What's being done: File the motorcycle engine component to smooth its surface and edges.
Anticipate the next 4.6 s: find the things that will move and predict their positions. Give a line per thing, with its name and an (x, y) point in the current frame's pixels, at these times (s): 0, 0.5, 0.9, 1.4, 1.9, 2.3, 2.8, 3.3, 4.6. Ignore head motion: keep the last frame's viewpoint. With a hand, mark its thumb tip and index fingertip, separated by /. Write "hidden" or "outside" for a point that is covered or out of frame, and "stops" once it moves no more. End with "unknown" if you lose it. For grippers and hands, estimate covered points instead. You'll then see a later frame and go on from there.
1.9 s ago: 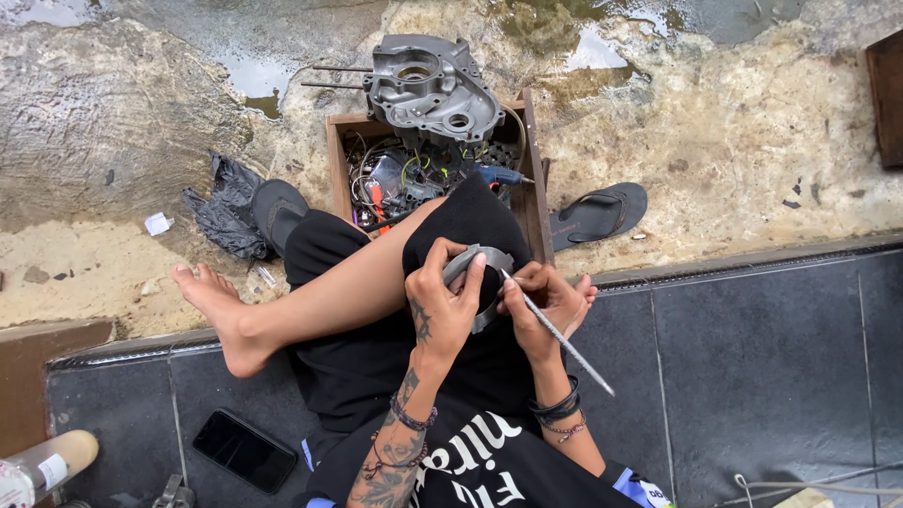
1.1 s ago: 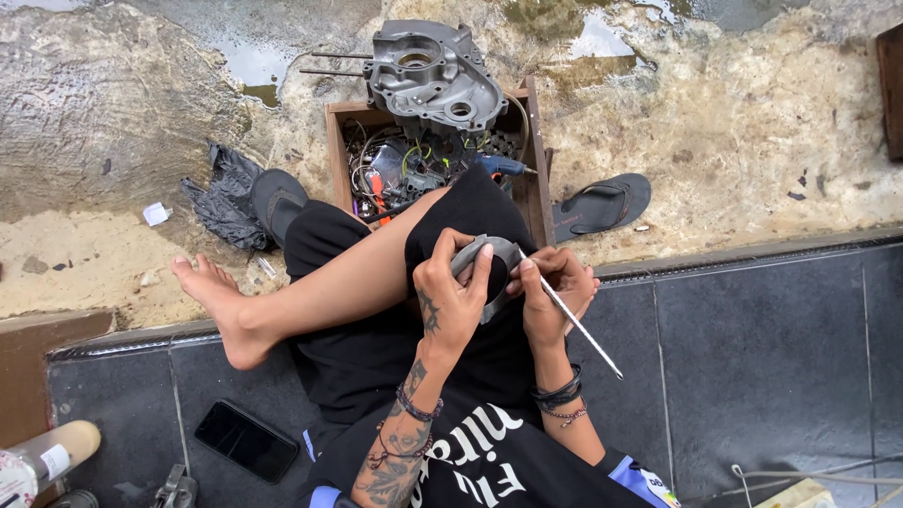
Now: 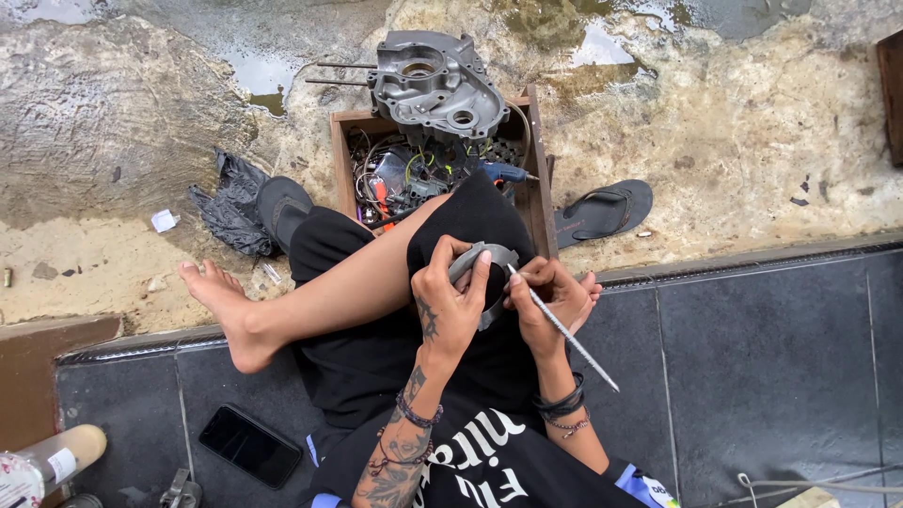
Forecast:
long thin metal file: (564, 330) (568, 329) (579, 314) (559, 336) (558, 332) (557, 332) (566, 339) (558, 336) (575, 322)
left hand: (482, 252)/(474, 260) (483, 251)/(477, 263) (478, 250)/(473, 258) (445, 290)/(448, 284) (474, 238)/(465, 254) (452, 239)/(466, 256) (484, 258)/(470, 259) (487, 256)/(473, 262) (493, 252)/(479, 259)
right hand: (504, 270)/(517, 288) (510, 269)/(523, 290) (544, 251)/(549, 267) (517, 276)/(529, 287) (516, 276)/(524, 282) (520, 277)/(527, 283) (519, 279)/(528, 288) (507, 272)/(523, 297) (525, 263)/(532, 280)

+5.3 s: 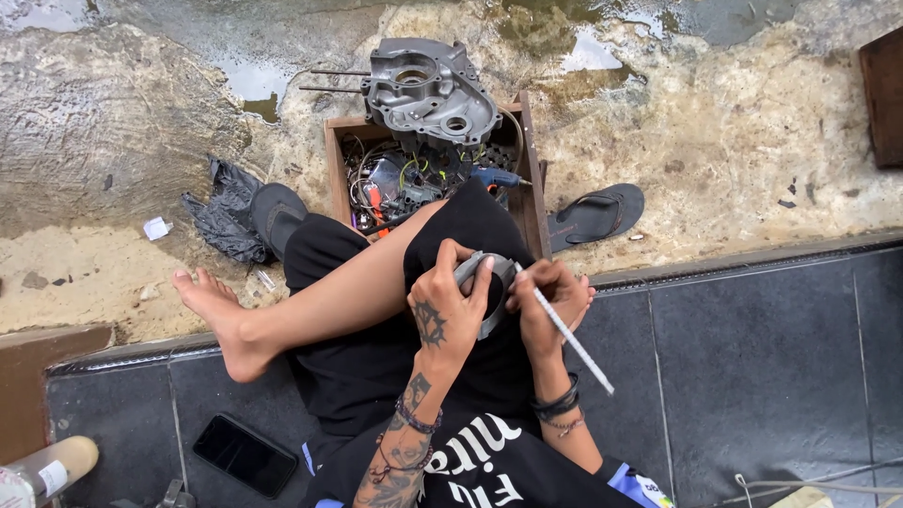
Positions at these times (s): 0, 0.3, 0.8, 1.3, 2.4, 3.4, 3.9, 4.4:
grey metal clutch plate ring: (481, 292) (480, 292) (482, 293) (461, 294) (473, 288) (471, 292) stops
long thin metal file: (564, 329) (562, 335) (569, 329) (579, 353) (550, 346) (574, 336) (556, 346) (548, 345)
left hand: (486, 255)/(471, 265) (487, 255)/(469, 266) (488, 256)/(473, 267) (434, 274)/(428, 285) (489, 262)/(455, 267) (488, 265)/(453, 270) (485, 271)/(460, 291) (489, 266)/(463, 289)
right hand: (517, 269)/(527, 287) (501, 279)/(514, 297) (514, 267)/(520, 290) (539, 295)/(551, 300) (497, 285)/(517, 310) (539, 290)/(546, 297) (511, 287)/(521, 293) (505, 280)/(518, 303)

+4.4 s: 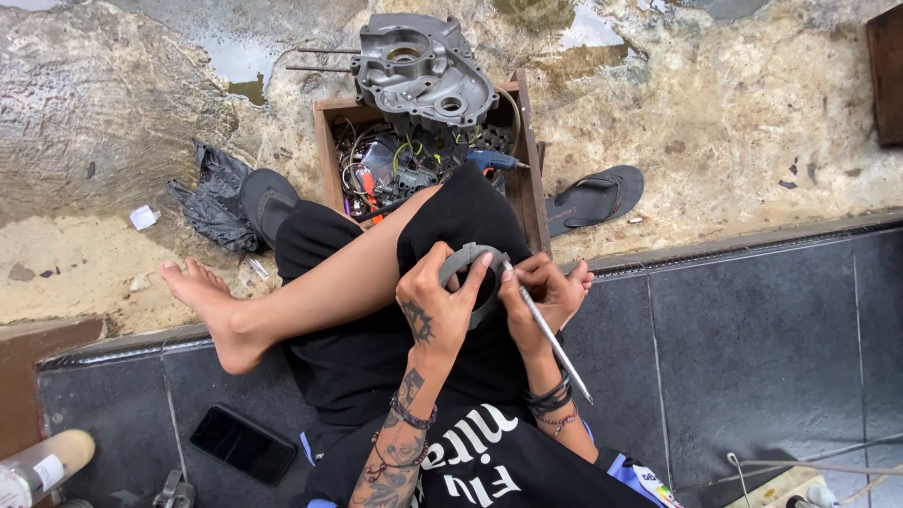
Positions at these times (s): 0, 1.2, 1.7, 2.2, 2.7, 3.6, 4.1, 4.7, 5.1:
long thin metal file: (547, 333) (551, 334) (600, 310) (567, 325) (558, 314) stops
left hand: (486, 254)/(461, 277) (489, 253)/(460, 274) (446, 251)/(453, 265) (464, 266)/(446, 248) (468, 251)/(462, 248) (472, 244)/(467, 250) (473, 242)/(468, 251) stops
right hand: (503, 267)/(517, 290) (497, 268)/(512, 288) (567, 249)/(583, 248) (504, 280)/(513, 280) (492, 267)/(506, 276) (491, 260)/(510, 278) (495, 253)/(510, 273) (492, 258)/(508, 279) (502, 248)/(513, 268)

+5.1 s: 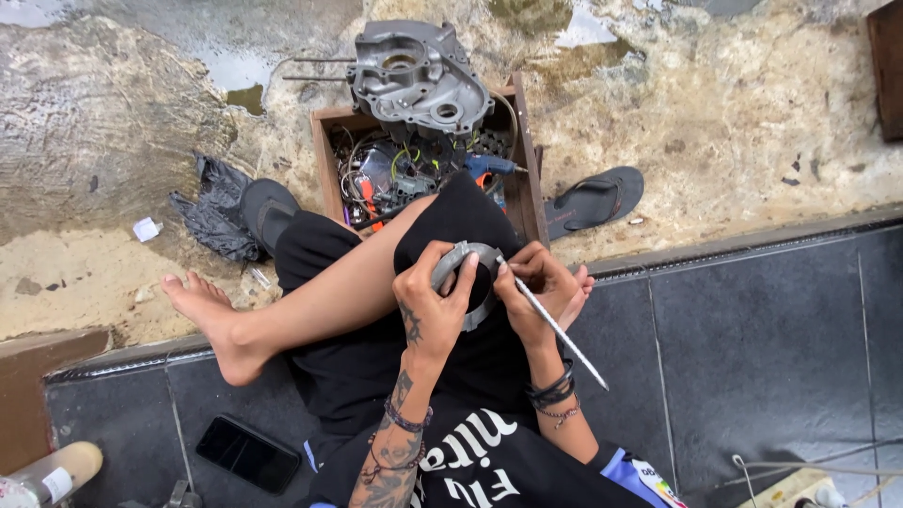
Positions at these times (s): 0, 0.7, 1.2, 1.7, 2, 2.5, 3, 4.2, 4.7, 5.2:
grey metal clutch plate ring: (466, 284) (449, 348) (424, 382) (403, 386) (388, 389) (416, 386) (431, 415) (450, 427) (376, 405) (282, 335)
long thin metal file: (553, 325) (574, 441) (508, 500) (549, 492) (533, 331) (580, 357) (570, 439) (591, 442) (617, 407) hidden
left hand: (471, 250)/(464, 264) (443, 319)/(426, 324) (440, 344)/(450, 355) (424, 353)/(441, 352) (395, 356)/(435, 356) (401, 361)/(430, 349) (445, 402)/(455, 398) (439, 398)/(448, 406) (310, 357)/(343, 342) (184, 372)/(143, 313)
right hand: (498, 259)/(510, 278) (553, 372)/(503, 342) (473, 460)/(435, 407) (547, 435)/(494, 408) (524, 247)/(478, 234) (560, 245)/(520, 223) (481, 394)/(484, 400) (516, 447)/(494, 388) (565, 386)/(520, 354) (555, 240)/(550, 225)

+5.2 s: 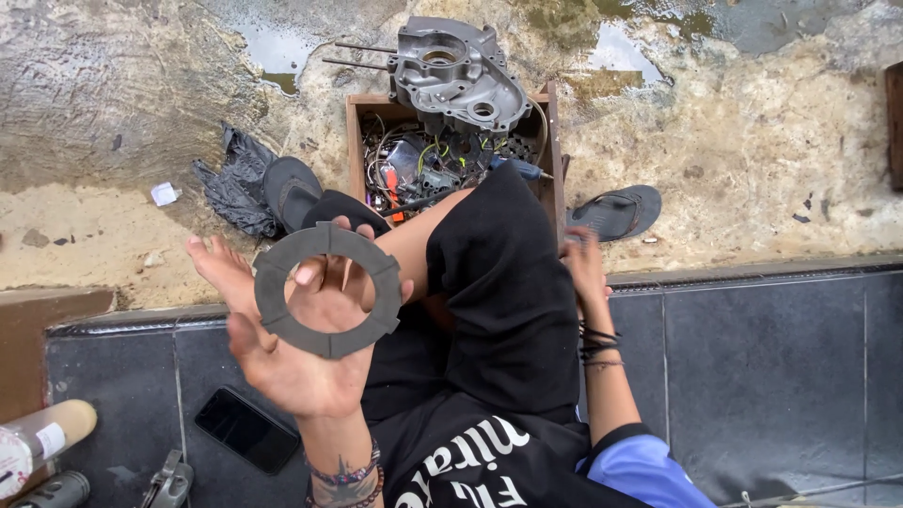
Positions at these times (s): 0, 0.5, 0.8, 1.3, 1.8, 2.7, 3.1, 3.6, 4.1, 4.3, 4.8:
grey metal clutch plate ring: (327, 289) (363, 253) (369, 244) (336, 272) (370, 248) (351, 219) (367, 233) (431, 265) (465, 276) (467, 275) (514, 289)
long thin metal file: hidden hidden hidden (758, 106) (526, 215) (520, 230) stops
small black brush: hidden (426, 192) (426, 192) (426, 192) (426, 192) (423, 180) (460, 182) (480, 203) (541, 193) (612, 204) (602, 263)
left hand: (234, 309)/(195, 249) (308, 259)/(235, 209) (303, 257)/(353, 191) (256, 298)/(315, 209) (310, 262)/(361, 187) (298, 212)/(339, 169) (316, 225)/(357, 176) (380, 246)/(416, 210) (393, 235)/(482, 210) (419, 247)/(479, 208) (500, 292)/(533, 239)
right hand: (572, 245)/(568, 231) (574, 263)/(567, 279) (595, 288)/(583, 309) (760, 150)/(748, 142) (522, 230)/(527, 230) (449, 204)/(451, 185) (501, 180)/(499, 192) (505, 214)/(482, 199) (551, 184)/(551, 171) (614, 196)/(595, 170) (526, 287)/(561, 253)

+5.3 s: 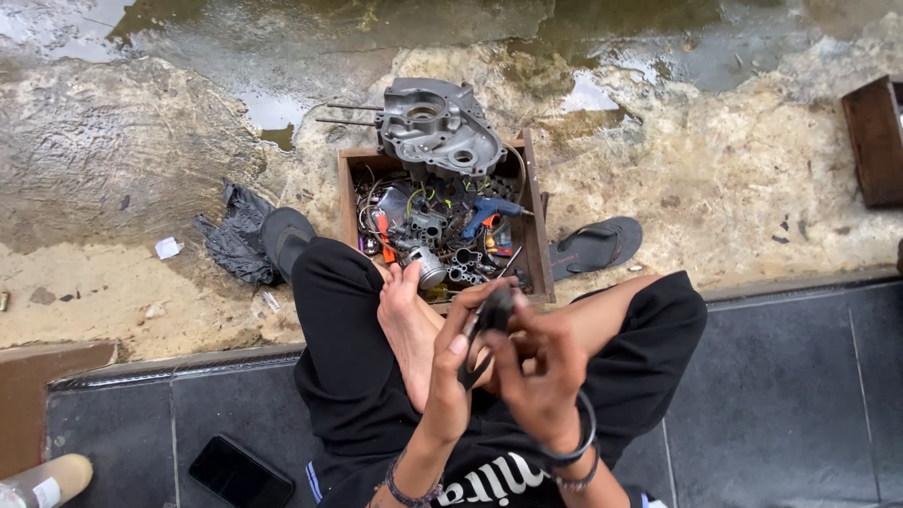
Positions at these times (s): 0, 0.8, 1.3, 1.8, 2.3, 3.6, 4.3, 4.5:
grey metal clutch plate ring: (484, 336) (490, 333) (476, 339) (477, 349) (470, 352) (485, 345) (475, 355) (470, 352)
small black brush: (498, 310) (480, 375) (453, 378) (468, 370) (459, 372) (492, 320) (480, 316) (474, 313)
left hand: (466, 336)/(501, 292) (457, 332)/(504, 301) (455, 318)/(496, 296) (466, 327)/(505, 307) (465, 331)/(503, 311) (469, 355)/(500, 313) (459, 347)/(501, 315) (442, 346)/(496, 307)
right hand: (493, 339)/(519, 314) (484, 387)/(496, 378) (465, 396)/(482, 378) (486, 387)/(513, 375) (493, 383)/(500, 368) (517, 353)/(536, 334) (507, 355)/(529, 334) (503, 353)/(525, 330)

